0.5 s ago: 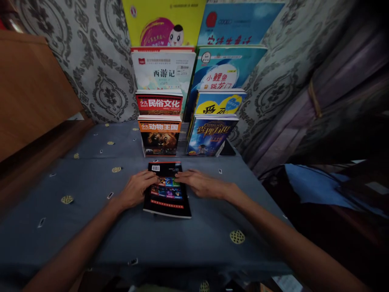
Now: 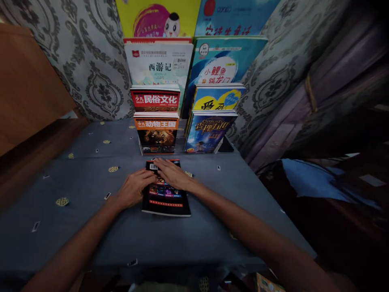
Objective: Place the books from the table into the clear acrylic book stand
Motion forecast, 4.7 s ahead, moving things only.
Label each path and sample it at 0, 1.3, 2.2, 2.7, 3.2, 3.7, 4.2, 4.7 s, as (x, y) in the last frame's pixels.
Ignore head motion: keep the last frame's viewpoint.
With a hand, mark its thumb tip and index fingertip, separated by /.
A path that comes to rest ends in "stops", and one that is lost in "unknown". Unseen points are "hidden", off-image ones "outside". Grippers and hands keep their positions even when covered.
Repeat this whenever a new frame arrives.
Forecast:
red and black paperback book (名胜典故): (165, 189) (165, 187) (159, 151) (158, 133) (160, 132) (159, 130) (157, 130) (161, 132)
left hand: (153, 186)/(158, 185) (153, 182)/(158, 181) (142, 153)/(144, 150) (141, 133)/(142, 124) (142, 134)/(142, 131) (141, 133)/(140, 135) (141, 134)/(140, 135) (144, 135)/(143, 134)
right hand: (159, 171)/(152, 164) (185, 209)/(170, 194) (178, 153)/(171, 145) (176, 130)/(172, 129) (177, 131)/(172, 132) (178, 132)/(173, 129) (178, 131)/(171, 125) (180, 135)/(175, 133)

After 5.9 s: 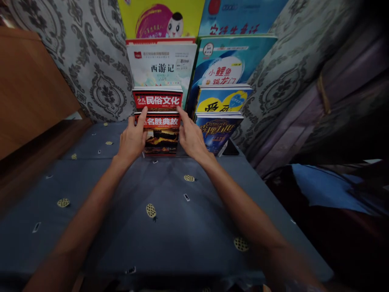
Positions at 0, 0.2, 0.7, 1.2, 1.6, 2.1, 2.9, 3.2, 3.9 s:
red and black paperback book (名胜典故): (160, 135) (160, 136) (160, 135) (156, 135) (156, 134) (155, 132) (152, 133) (155, 134) (155, 134)
left hand: (150, 130)/(147, 109) (150, 131)/(147, 110) (144, 132)/(141, 110) (143, 133)/(142, 122) (144, 133)/(140, 117) (143, 133)/(138, 112) stops
right hand: (178, 124)/(174, 106) (178, 127)/(174, 112) (177, 132)/(185, 112) (177, 133)/(174, 126) (176, 134)/(173, 128) (177, 126)/(177, 107) (177, 127)/(175, 110) unknown

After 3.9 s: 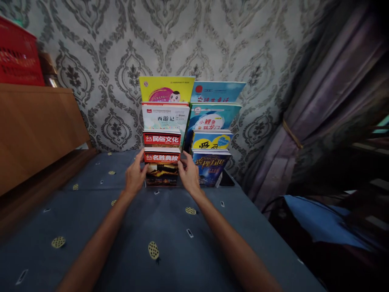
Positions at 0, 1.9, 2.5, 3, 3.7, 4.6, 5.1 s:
red and black paperback book (名胜典故): (162, 169) (88, 195) (152, 170) (160, 169) stops
black smartphone: (226, 179) (226, 179) (226, 179) (226, 179) (226, 179) (223, 171) (230, 176)
left hand: (148, 163)/(143, 148) (80, 167)/(100, 170) (147, 161)/(149, 153) (145, 164)/(149, 152) (139, 157)/(142, 149) (170, 226)/(176, 218) (169, 225)/(175, 218)
right hand: (179, 161)/(181, 150) (200, 200)/(198, 196) (171, 162)/(173, 155) (172, 163)/(174, 154) (194, 185)/(188, 182) (219, 177)/(225, 173) (229, 182)/(235, 174)

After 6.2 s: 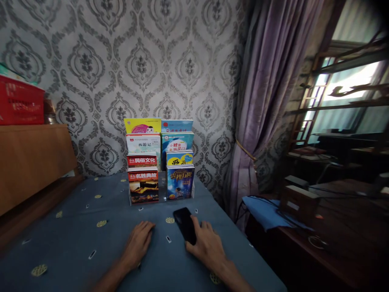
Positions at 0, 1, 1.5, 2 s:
black smartphone: (185, 225) (159, 237) stops
left hand: (149, 231)/(156, 226) (144, 141)/(144, 134) (143, 141)/(142, 131) (136, 211)/(136, 207)
right hand: (190, 242)/(190, 217) (177, 221)/(174, 211) (178, 221)/(172, 212) (179, 217)/(174, 211)

